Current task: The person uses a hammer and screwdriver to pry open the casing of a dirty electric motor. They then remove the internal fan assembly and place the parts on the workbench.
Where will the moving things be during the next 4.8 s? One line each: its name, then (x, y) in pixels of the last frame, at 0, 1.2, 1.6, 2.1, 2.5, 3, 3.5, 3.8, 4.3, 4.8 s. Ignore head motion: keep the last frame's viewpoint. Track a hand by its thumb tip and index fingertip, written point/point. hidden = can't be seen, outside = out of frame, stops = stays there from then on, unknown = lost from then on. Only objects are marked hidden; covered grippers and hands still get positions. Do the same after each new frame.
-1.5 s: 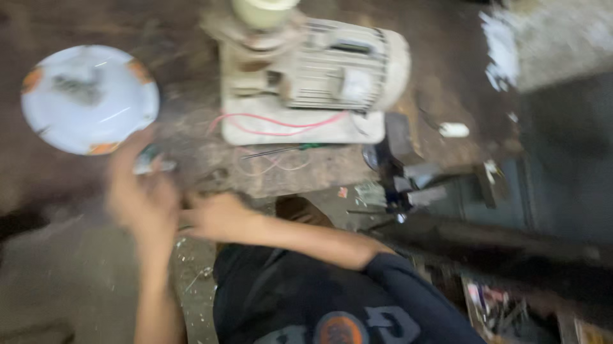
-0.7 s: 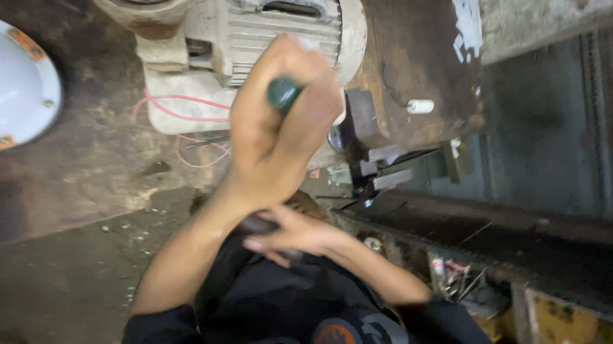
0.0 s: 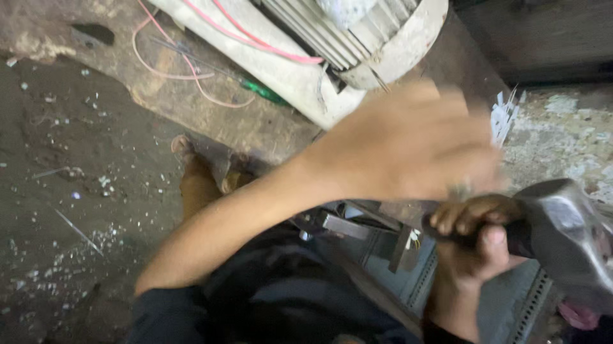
large green-handled screwdriver: (421, 139) (313, 152) (318, 149) (319, 133) (323, 132) (325, 136) (325, 137) (324, 138) (323, 135) (325, 132)
steel hammer with dark handle: (541, 239) (295, 278) (292, 259) (291, 262) (308, 241) (291, 288) (300, 260) (298, 246) (301, 235) (313, 226)
left hand: (501, 169)/(485, 154) (334, 201)/(319, 178) (338, 190)/(322, 174) (342, 181)/(322, 161) (343, 185)/(321, 151) (354, 173)/(324, 154) (355, 168)/(336, 158) (355, 166)/(336, 159) (354, 170)/(327, 157) (357, 170)/(327, 156)
right hand: (493, 235)/(487, 221) (263, 260)/(248, 249) (259, 244)/(248, 236) (240, 249)/(239, 238) (248, 222)/(252, 211) (250, 270)/(255, 251) (260, 247)/(259, 234) (252, 235)/(251, 222) (252, 229)/(253, 215) (251, 220)/(253, 207)

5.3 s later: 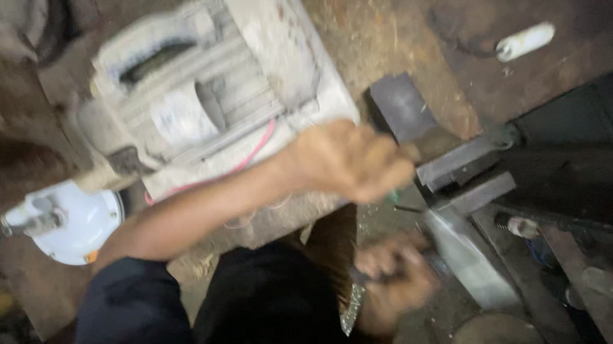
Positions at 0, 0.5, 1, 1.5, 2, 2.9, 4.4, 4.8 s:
large green-handled screwdriver: (350, 153) (352, 150) (350, 141) (351, 136) (352, 134) (390, 88) (358, 90) (384, 109)
steel hammer with dark handle: (448, 263) (426, 273) (439, 263) (447, 233) (441, 217) outside outside outside
left hand: (420, 150)/(373, 161) (401, 131)/(377, 152) (408, 128)/(374, 153) (411, 115)/(373, 139) (420, 121)/(387, 128) (499, 57)/(421, 87) (443, 53)/(391, 90) (498, 62)/(417, 112)
right hand: (413, 239)/(401, 231) (394, 274)/(389, 261) (408, 266)/(402, 252) (415, 247)/(402, 233) (444, 242)/(417, 240) (579, 163)/(548, 175) (595, 160)/(611, 149) outside/(571, 158)

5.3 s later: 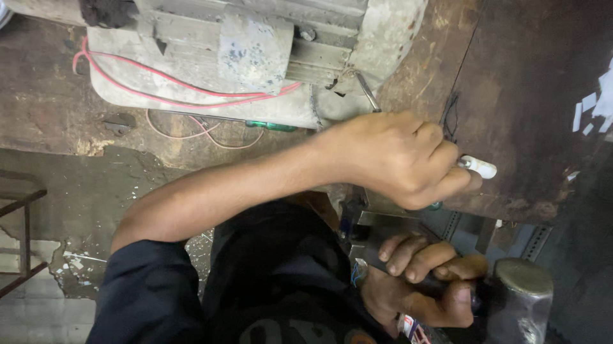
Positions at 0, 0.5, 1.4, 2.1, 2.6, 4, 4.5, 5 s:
large green-handled screwdriver: (397, 143) (382, 148) (377, 141) (383, 137) (386, 139) (386, 136) (404, 146) (449, 138)
steel hammer with dark handle: (493, 299) (445, 288) (442, 308) (438, 271) (435, 262) hidden (515, 309) (499, 268)
left hand: (468, 181)/(411, 162) (436, 165)/(388, 168) (439, 162)/(397, 159) (447, 156)/(421, 148) (447, 150)/(406, 156) (461, 156)/(416, 156) (470, 167)/(427, 156) (530, 157)/(526, 141)
right hand: (463, 291)/(444, 273) (421, 279)/(404, 266) (417, 269)/(393, 267) (419, 265)/(397, 260) (417, 253)/(393, 246) (480, 328)/(465, 311) (499, 307)/(481, 295) (470, 266)/(446, 258)

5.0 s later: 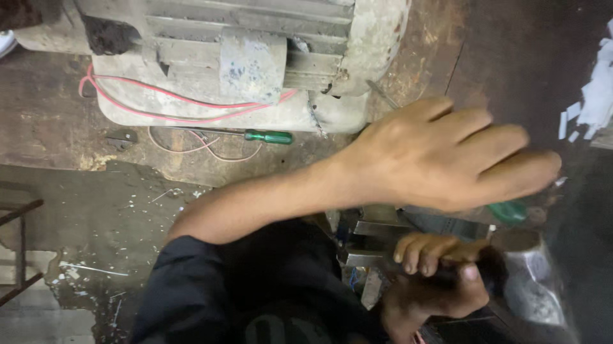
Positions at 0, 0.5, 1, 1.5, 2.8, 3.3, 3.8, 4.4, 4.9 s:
large green-handled screwdriver: (445, 153) (200, 128) hidden hidden (569, 95) (540, 92) (531, 97) outside (66, 251)
steel hammer with dark handle: (498, 275) (491, 248) (506, 245) (512, 225) outside outside outside outside (420, 111)
left hand: (524, 172)/(519, 157) (334, 114)/(327, 80) outside outside (571, 128)/(529, 130) (540, 130)/(500, 129) (546, 134)/(510, 141) outside (99, 196)/(85, 194)
right hand: (469, 273)/(446, 265) (442, 244)/(435, 242) (460, 239)/(449, 233) (472, 222)/(457, 217) (609, 237)/(573, 219) outside/(599, 176) (609, 172)/(572, 166) outside/(601, 182) (410, 124)/(433, 109)

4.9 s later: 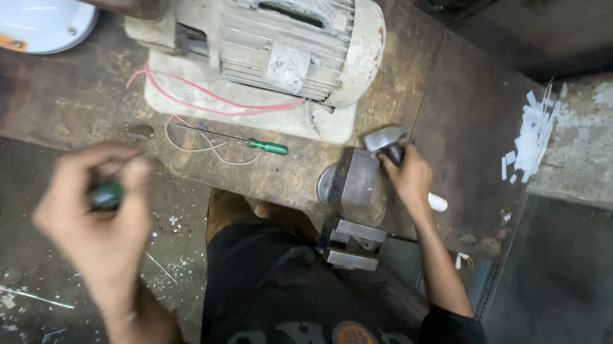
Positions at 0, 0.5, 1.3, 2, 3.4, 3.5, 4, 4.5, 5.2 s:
large green-handled screwdriver: (105, 194) (120, 106) (129, 18) outside (138, 102) (107, 87) (37, 12) (26, 253) (301, 216)
steel hammer with dark handle: (388, 144) (392, 155) (392, 155) (392, 155) (392, 155) (392, 155) (392, 155) (391, 153) (381, 158)
dirty electric motor on base plate: (273, 48) (273, 48) (279, 56) (281, 53) (269, 47) (264, 44) (230, 54) (201, 89) (201, 89)
left hand: (142, 155)/(129, 154) (117, 79)/(128, 69) outside outside (154, 94)/(152, 86) (120, 76)/(122, 69) (52, 9)/(63, 10) (121, 275)/(106, 228) (316, 239)/(309, 238)
right hand: (381, 158)/(399, 148) outside (381, 64)/(374, 68) (362, 139)/(369, 139) (356, 116)/(342, 117) (337, 127)/(326, 127) (288, 151)/(291, 151) (387, 180)/(407, 161) (377, 220)/(359, 210)

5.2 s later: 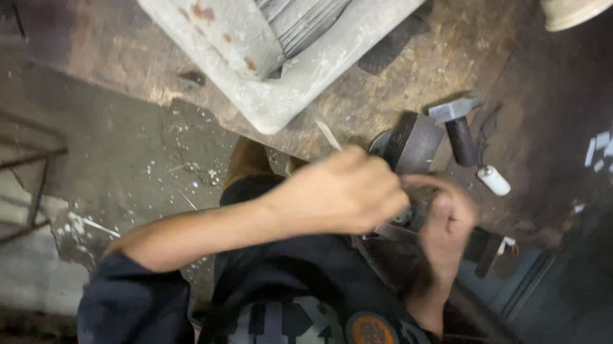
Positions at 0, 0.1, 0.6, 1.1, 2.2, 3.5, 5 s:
large green-handled screwdriver: (364, 177) (315, 164) outside outside outside outside (359, 115)
steel hammer with dark handle: (456, 120) (456, 120) (472, 128) (330, 162) (372, 191) (328, 152) (440, 220)
dirty electric motor on base plate: (273, 24) (273, 24) outside outside (278, 5) (269, 33) (278, 27)
left hand: (378, 203)/(372, 201) (359, 172)/(339, 167) outside outside outside outside (410, 118)/(417, 119)
right hand: (442, 190)/(420, 178) (484, 173)/(488, 166) (465, 144)/(486, 145) (298, 170)/(290, 165) (331, 175)/(307, 168) (308, 149)/(281, 145) (392, 214)/(390, 197)

